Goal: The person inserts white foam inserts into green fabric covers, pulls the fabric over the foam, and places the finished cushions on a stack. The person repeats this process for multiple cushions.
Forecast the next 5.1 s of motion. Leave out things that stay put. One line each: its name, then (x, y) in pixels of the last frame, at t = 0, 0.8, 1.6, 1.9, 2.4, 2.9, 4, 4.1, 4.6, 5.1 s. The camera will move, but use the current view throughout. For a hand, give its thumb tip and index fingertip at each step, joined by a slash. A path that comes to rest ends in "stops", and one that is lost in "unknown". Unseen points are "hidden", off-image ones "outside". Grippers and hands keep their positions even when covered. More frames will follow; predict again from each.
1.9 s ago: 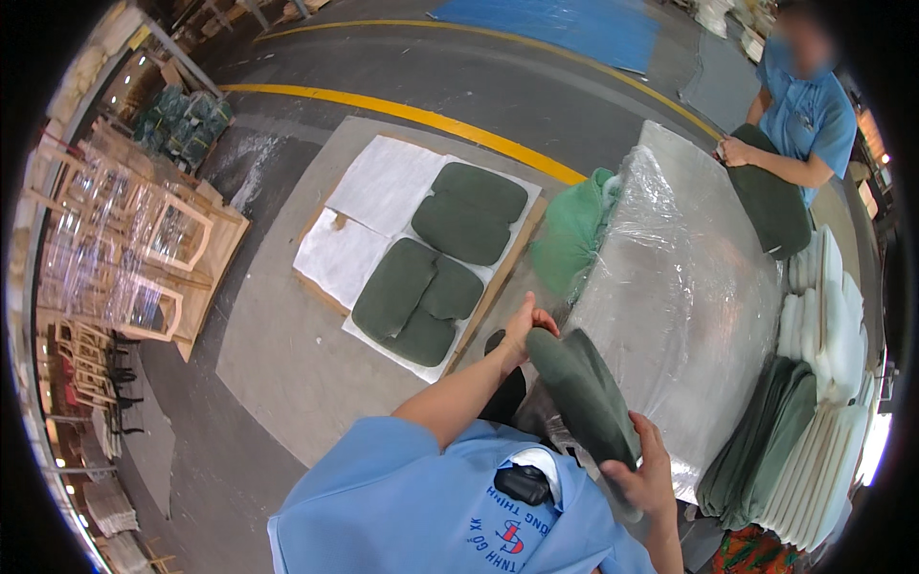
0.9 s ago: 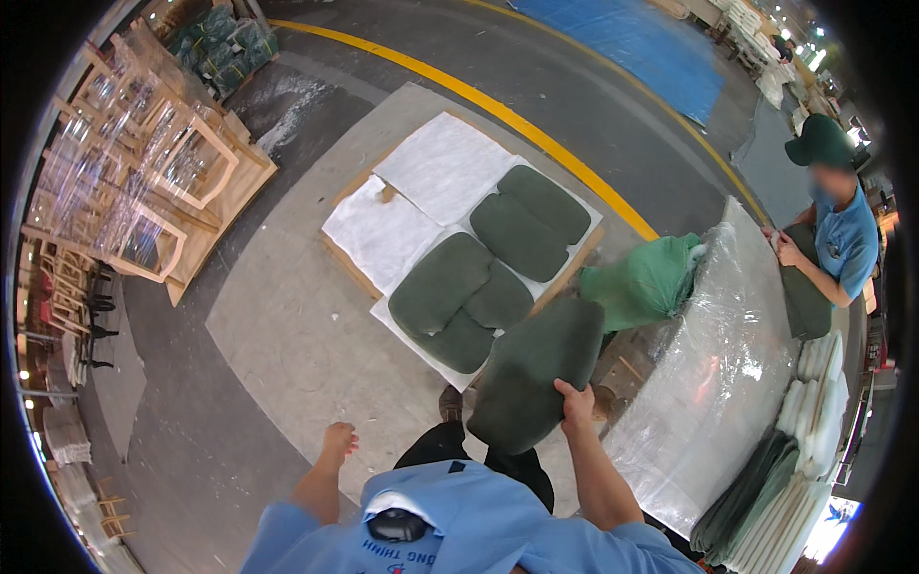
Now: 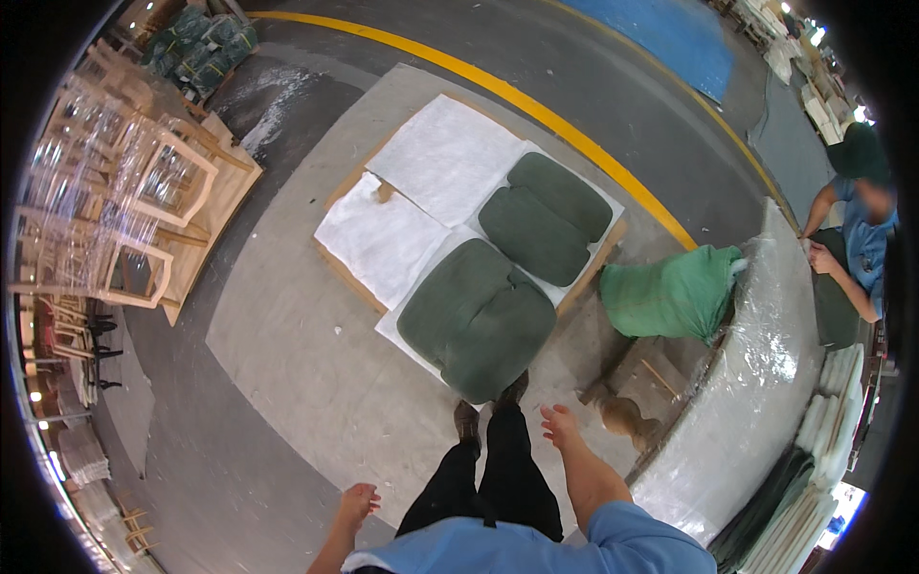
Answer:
left hand: (375, 480)/(380, 484) (423, 347)/(408, 359) (427, 351)/(415, 356) (449, 411)/(444, 412) (421, 407)/(419, 400) (574, 501)/(570, 489) (813, 510)/(812, 505) (827, 509)/(827, 504) (831, 493)/(829, 486) unknown
right hand: (538, 403)/(552, 402) (516, 352)/(522, 347) (515, 348)/(527, 345) (530, 385)/(552, 382) (558, 510)/(568, 513) outside outside outside unknown

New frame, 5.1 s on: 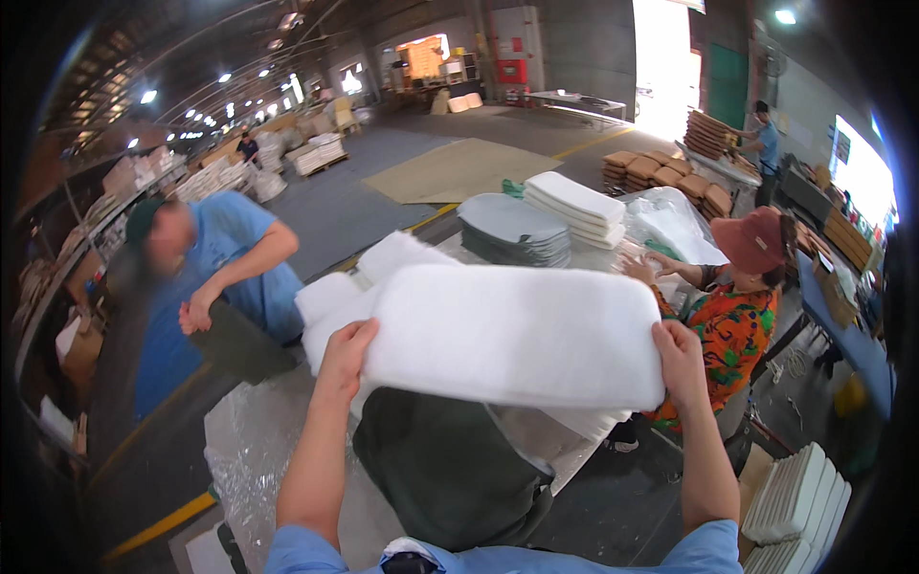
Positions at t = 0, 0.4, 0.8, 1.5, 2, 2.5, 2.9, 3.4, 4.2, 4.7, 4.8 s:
white foam insert: (514, 337) (333, 557) outside outside outside outside outside outside outside outside outside
green fabric cover: (448, 462) (448, 462) (448, 462) (448, 462) (448, 462) (448, 462) (448, 462) (450, 443) (233, 519) (237, 563) (239, 560)
left hand: (374, 320)/(382, 326) (263, 562)/(273, 560) outside (251, 563)/(269, 568) outside outside outside outside outside (232, 559)/(229, 562) (229, 560)/(229, 566)
right hand: (656, 325)/(648, 338) (433, 515)/(435, 519) (387, 553)/(390, 549) (377, 525)/(382, 532) (367, 558)/(373, 562) (364, 547)/(371, 540) (391, 424)/(401, 412) (392, 405)/(399, 398) (243, 483)/(234, 467) (239, 535)/(233, 523) (250, 533)/(244, 521)

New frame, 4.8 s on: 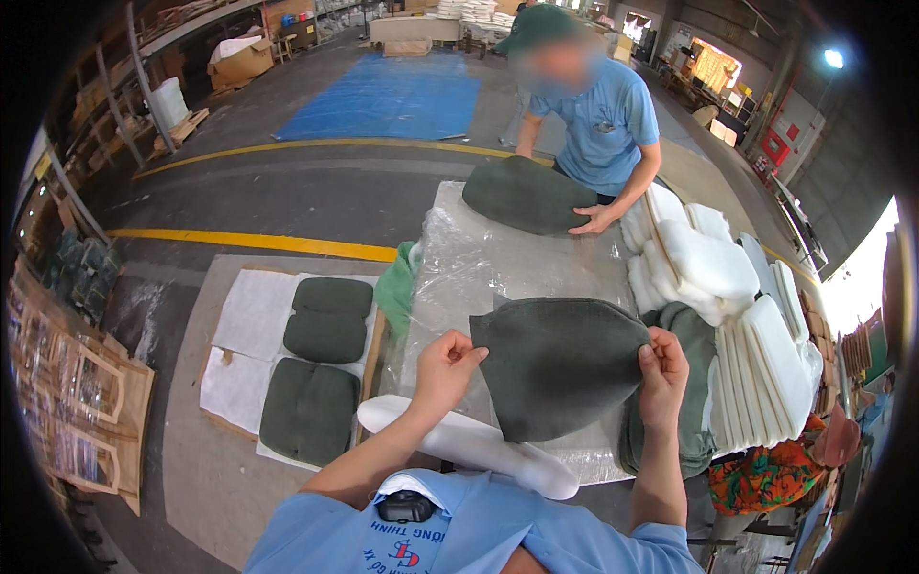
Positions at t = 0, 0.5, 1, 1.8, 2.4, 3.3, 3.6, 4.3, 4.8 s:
green fabric cover: (557, 364) (563, 378) (567, 392) (595, 407) (561, 406) (488, 401) (466, 406) (457, 428) (461, 413)
left hand: (483, 351)/(472, 356) (508, 371)/(520, 353) (510, 367)/(548, 365) (475, 395)/(504, 388) (437, 375)/(458, 388) (367, 401)/(384, 401) (381, 404)/(383, 408) (395, 420)/(398, 394) (399, 426)/(401, 405)
right hand: (641, 348)/(642, 333) (639, 361)/(637, 349) (636, 364)/(635, 352) (590, 412)/(590, 403) (457, 388)/(460, 394) (378, 378)/(391, 380) (383, 382)/(374, 381) (544, 508)/(539, 457) (574, 447)/(574, 435)

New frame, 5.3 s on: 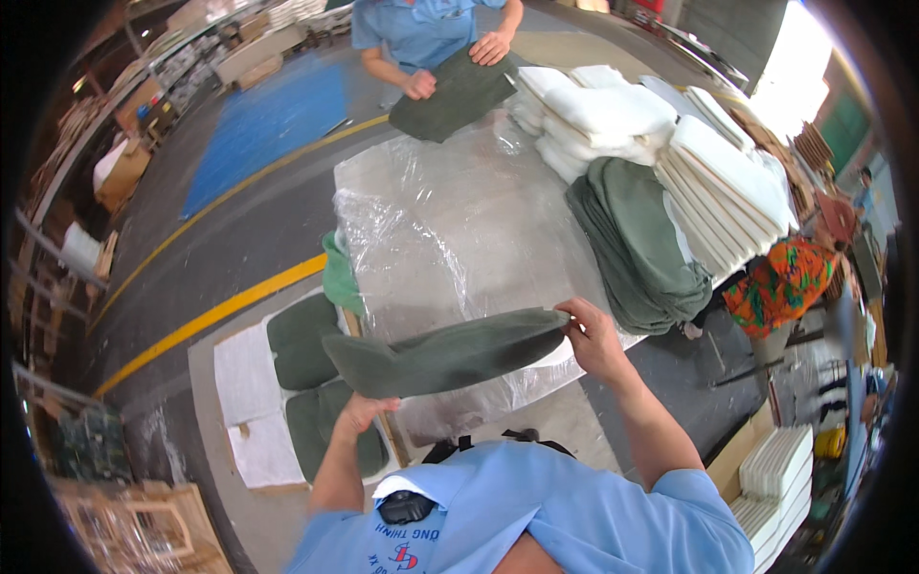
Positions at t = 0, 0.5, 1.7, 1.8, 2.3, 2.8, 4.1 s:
green fabric cover: (448, 356) (425, 414) (416, 388) (416, 390) (421, 388) (411, 387) (399, 447)
left hand: (402, 402)/(398, 380) (361, 393)/(362, 376) (427, 428)/(431, 413) (424, 435)/(430, 422) (516, 393)/(520, 397) (486, 431)/(497, 414) (491, 442)/(487, 435)
right hand: (566, 326)/(556, 313) (545, 427)/(525, 412) (487, 413)/(459, 401) (481, 408)/(452, 394) (499, 430)/(493, 426) (509, 428)/(512, 429) (485, 457)/(488, 454)

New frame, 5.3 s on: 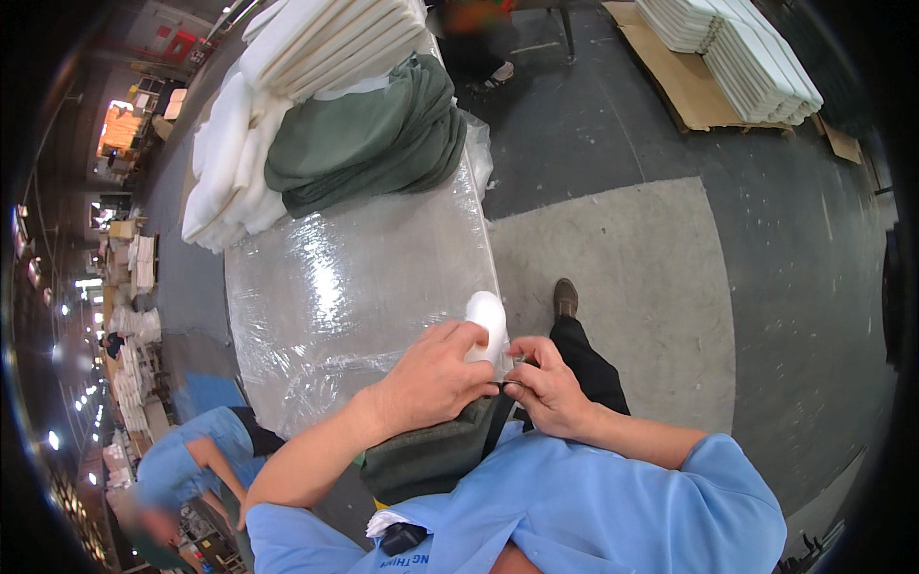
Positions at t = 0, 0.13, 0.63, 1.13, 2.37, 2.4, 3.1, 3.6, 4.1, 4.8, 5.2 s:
white foam insert: (484, 333) (482, 333) (482, 300) (488, 306) (476, 411) (476, 411) (414, 364) (411, 298) (419, 276) (497, 368) (501, 389)
green fabric cover: (438, 448) (435, 444) (448, 412) (459, 411) (486, 415) (480, 414) (420, 355) (426, 282) (432, 268) (500, 371) (506, 394)
left hand: (491, 393)/(476, 381) (488, 376)/(480, 362) (487, 327)/(481, 325) (495, 308)/(484, 324) (431, 411)/(435, 409) (417, 434)/(421, 430) (396, 431)/(392, 412) (395, 395)/(403, 348) (326, 306)/(332, 292) (467, 349)/(461, 353) (487, 341)/(490, 335)
right hand: (506, 390)/(510, 384) (500, 375)/(506, 365) (499, 324)/(493, 319) (500, 311)/(501, 321) (537, 306)/(529, 289) (537, 300)/(529, 276) (435, 374)/(391, 342) (482, 333)/(457, 289) (467, 348)/(466, 294) (570, 337)/(561, 336) (492, 301)/(496, 300)

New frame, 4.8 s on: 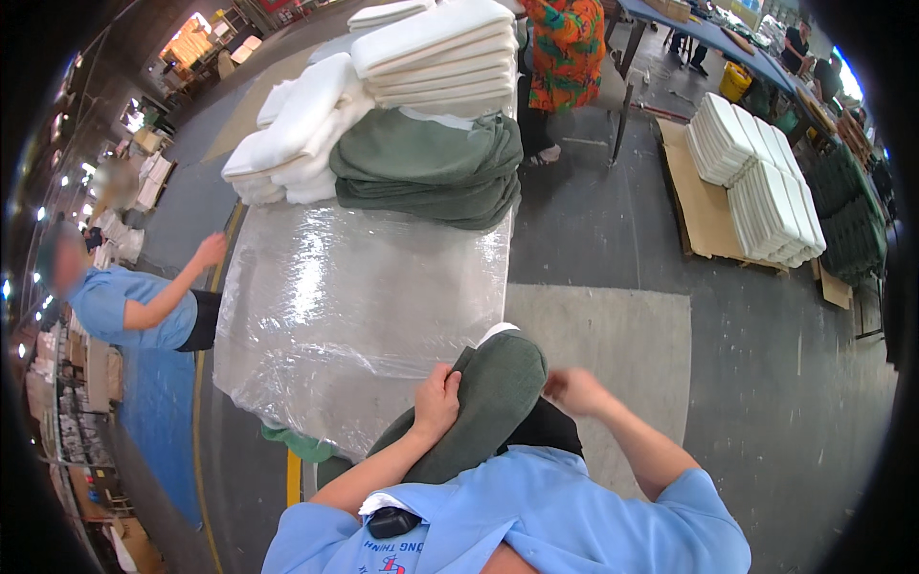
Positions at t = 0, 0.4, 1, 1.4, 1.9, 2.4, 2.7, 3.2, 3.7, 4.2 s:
white foam insert: (471, 405) (471, 423) (473, 433) (471, 437) (472, 427) (431, 392) (437, 399) (478, 436) (488, 453) (479, 450)
green fabric cover: (471, 409) (472, 431) (477, 445) (473, 445) (469, 430) (424, 392) (430, 400) (477, 444) (489, 465) (478, 461)
left hand: (459, 374)/(451, 377) (479, 373)/(480, 370) (481, 382)/(477, 376) (475, 370)/(468, 372) (476, 368)/(464, 372) (475, 351)/(474, 364) (474, 363)/(470, 378) (493, 376)/(486, 377) (505, 374)/(496, 373) (508, 370)/(500, 370)
right hand: (549, 390)/(540, 389) (496, 339)/(497, 341) (502, 349)/(501, 351) (491, 341)/(497, 344) (503, 354)/(506, 355) (534, 368)/(521, 373) (525, 369)/(510, 366) (547, 373)/(512, 371) (550, 396)/(522, 395) (540, 400)/(516, 398)

